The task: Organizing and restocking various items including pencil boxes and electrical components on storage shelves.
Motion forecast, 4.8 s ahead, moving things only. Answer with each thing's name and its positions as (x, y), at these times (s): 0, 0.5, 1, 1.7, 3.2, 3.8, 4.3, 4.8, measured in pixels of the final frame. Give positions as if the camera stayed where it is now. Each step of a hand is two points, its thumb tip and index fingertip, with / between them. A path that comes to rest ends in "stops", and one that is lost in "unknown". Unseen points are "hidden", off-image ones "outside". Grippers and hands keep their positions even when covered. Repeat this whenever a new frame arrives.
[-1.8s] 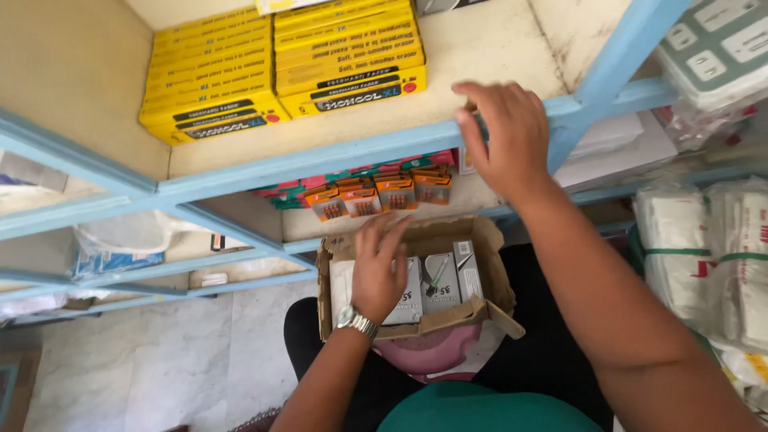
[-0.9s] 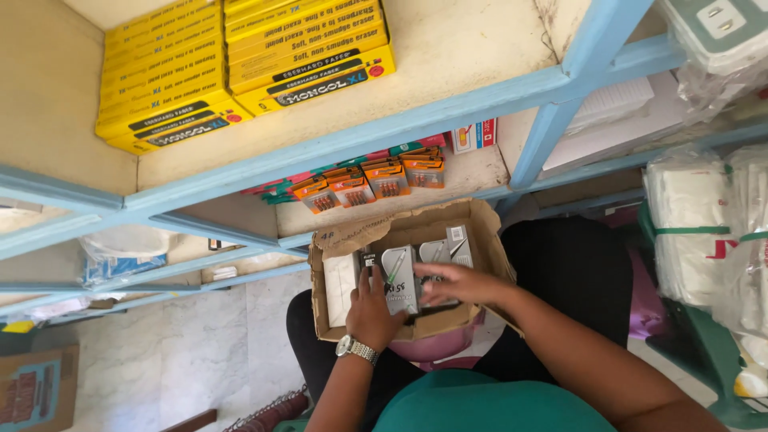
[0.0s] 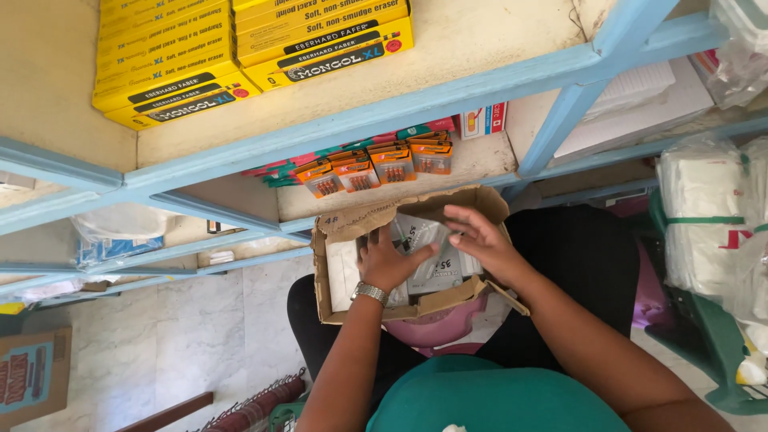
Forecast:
gray permanent marker box: (418, 238) (421, 232) (433, 243) (443, 248) (475, 212) (513, 124) (507, 13) outside
left hand: (436, 254)/(384, 217) (417, 232)/(385, 221) (402, 252)/(406, 248) (430, 297)/(409, 255) (470, 303)/(420, 230) (490, 259)/(415, 151) (492, 169)/(409, 52) (522, 39)/outside
right hand: (452, 241)/(446, 211) (439, 272)/(429, 227) (457, 226)/(460, 214) (479, 260)/(475, 233) (513, 244)/(521, 210) (549, 195)/(583, 131) (548, 130)/(603, 32) (531, 35)/outside

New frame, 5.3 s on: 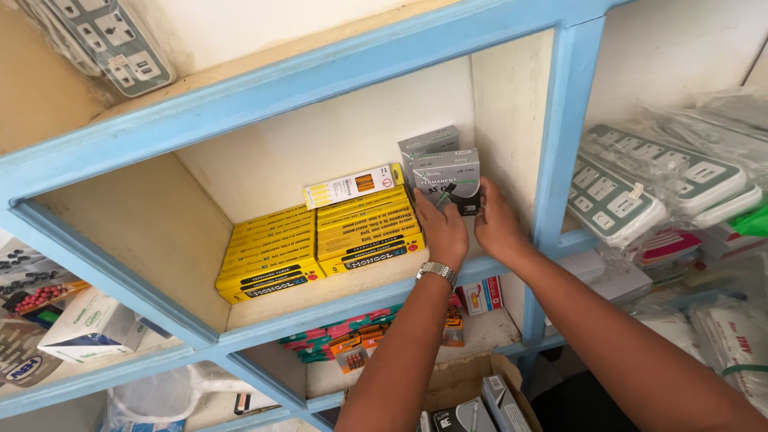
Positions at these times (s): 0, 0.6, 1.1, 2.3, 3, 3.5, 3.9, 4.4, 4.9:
gray permanent marker box: (446, 182) (441, 174) (440, 174) (437, 172) (436, 170) (430, 168) stops
gray permanent marker box: (504, 404) (504, 404) (504, 404) (504, 404) (504, 404) (504, 404) (504, 404) (504, 404) (497, 387)
left hand: (450, 204)/(415, 189) (458, 196)/(421, 191) (459, 196)/(427, 194) (463, 200)/(431, 195) (465, 198)/(433, 195) (461, 212)/(450, 181) (445, 332)/(445, 306) outside/(432, 424) outside/(440, 405)
right hand: (483, 212)/(481, 177) (473, 207)/(475, 164) (468, 210)/(475, 162) (459, 207)/(465, 160) (464, 199)/(464, 159) (482, 209)/(481, 168) (472, 285)/(466, 252) (501, 410)/(503, 367) (504, 417)/(505, 374)

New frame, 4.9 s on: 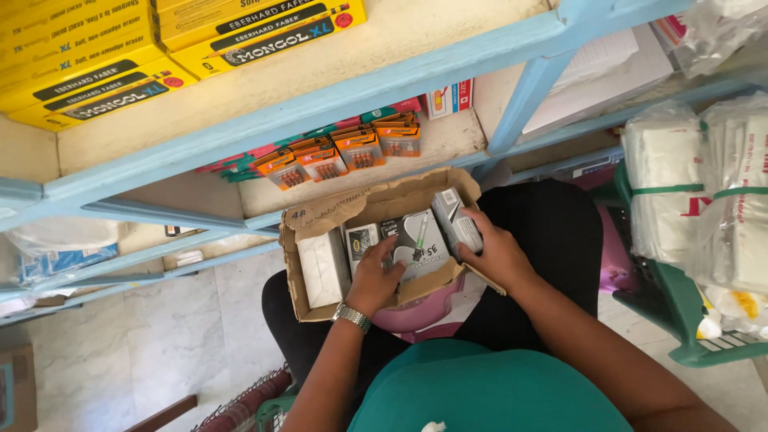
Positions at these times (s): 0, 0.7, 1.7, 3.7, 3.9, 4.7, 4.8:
gray permanent marker box: (457, 222) hidden (434, 223) hidden (435, 128) outside outside
left hand: (403, 265)/(393, 235) (404, 257)/(394, 237) (425, 264)/(399, 220) unknown
right hand: (459, 249)/(467, 207) (452, 251)/(450, 219) (445, 243)/(470, 190) unknown

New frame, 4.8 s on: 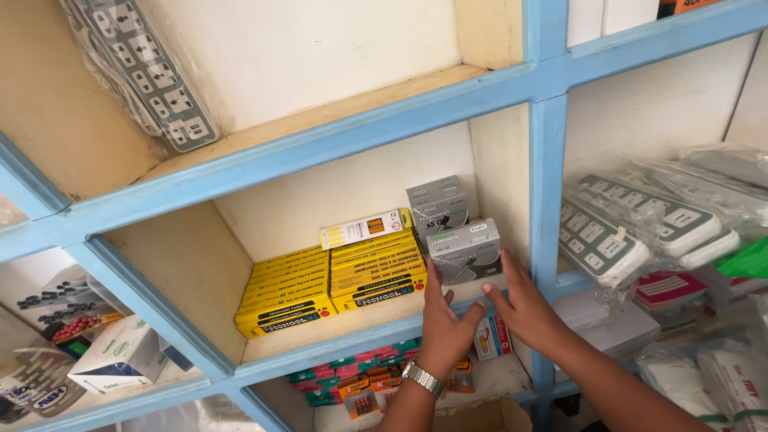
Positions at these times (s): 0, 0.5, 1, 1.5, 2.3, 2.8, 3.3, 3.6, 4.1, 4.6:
gray permanent marker box: (464, 252) (455, 242) (450, 234) (447, 226) (445, 234) hidden hidden hidden hidden hidden
left hand: (480, 302)/(427, 260) (476, 286)/(451, 260) (475, 269)/(470, 253) (473, 263)/(463, 250) (459, 250)/(455, 250) (414, 407)/(414, 384) outside outside outside outside
right hand: (485, 287)/(501, 245) (481, 276)/(490, 233) (480, 260)/(482, 229) (479, 246)/(475, 233) (473, 252)/(468, 236) (458, 289)/(455, 277) outside/(475, 415) outside outside outside

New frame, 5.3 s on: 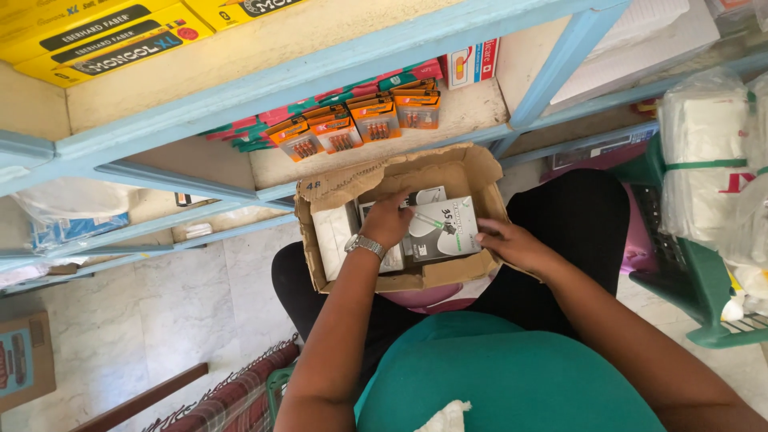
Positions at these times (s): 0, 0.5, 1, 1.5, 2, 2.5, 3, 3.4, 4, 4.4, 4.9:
gray permanent marker box: (442, 229) (441, 233) (451, 216) (467, 179) (480, 173) (515, 96) outside outside outside outside outside
left hand: (410, 211)/(407, 190) (413, 218)/(414, 206) (414, 213)/(416, 197) (409, 201)/(412, 178) (421, 209)/(420, 181) (435, 165)/(416, 113) (444, 43)/outside (449, 13)/outside (485, 13)/outside outside outside
right hand: (477, 238)/(470, 224) (474, 251)/(467, 215) (497, 233)/(495, 195) (512, 206)/(518, 177) (517, 210)/(524, 180) (558, 145)/(590, 96) outside outside outside outside outside

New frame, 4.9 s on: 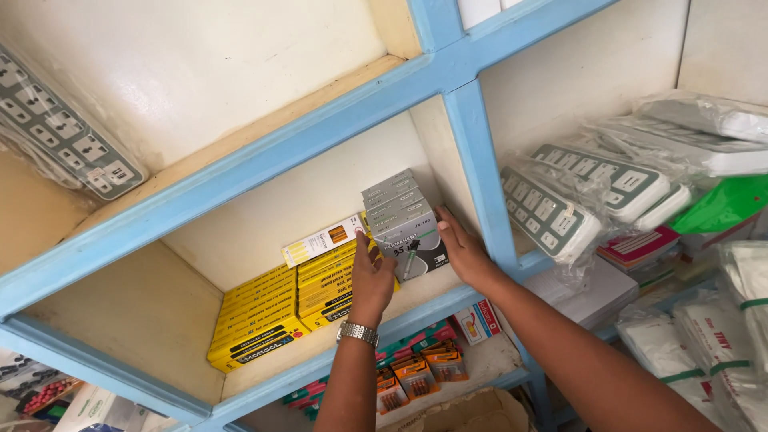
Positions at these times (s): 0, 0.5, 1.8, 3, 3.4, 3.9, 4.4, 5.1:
gray permanent marker box: (388, 185) (388, 185) (403, 188) (391, 189) (385, 184) (396, 183) (390, 185) (386, 191)
gray permanent marker box: (392, 197) (392, 197) (418, 208) (398, 215) (398, 211) (410, 214) (400, 216) (406, 212)
gray permanent marker box: (398, 211) (409, 211) (435, 234) (425, 254) (418, 248) stops
gray permanent marker box: (410, 244) (426, 249) (453, 272) (434, 248) (444, 233) (450, 232) (446, 241) (446, 241)
left hand: (391, 259)/(357, 230) (400, 257)/(384, 235) (393, 227)/(374, 194) (468, 257)/(401, 239) (443, 246)/(405, 222) (455, 258)/(420, 223) (417, 239)/(398, 224) (412, 232)/(376, 210)
right hand: (441, 222)/(438, 207) (444, 228)/(441, 212) (411, 170)/(410, 162) (438, 219)/(415, 226) (422, 179)/(398, 180) (423, 209)/(404, 179) (411, 212)/(393, 158) (395, 211)/(410, 175)

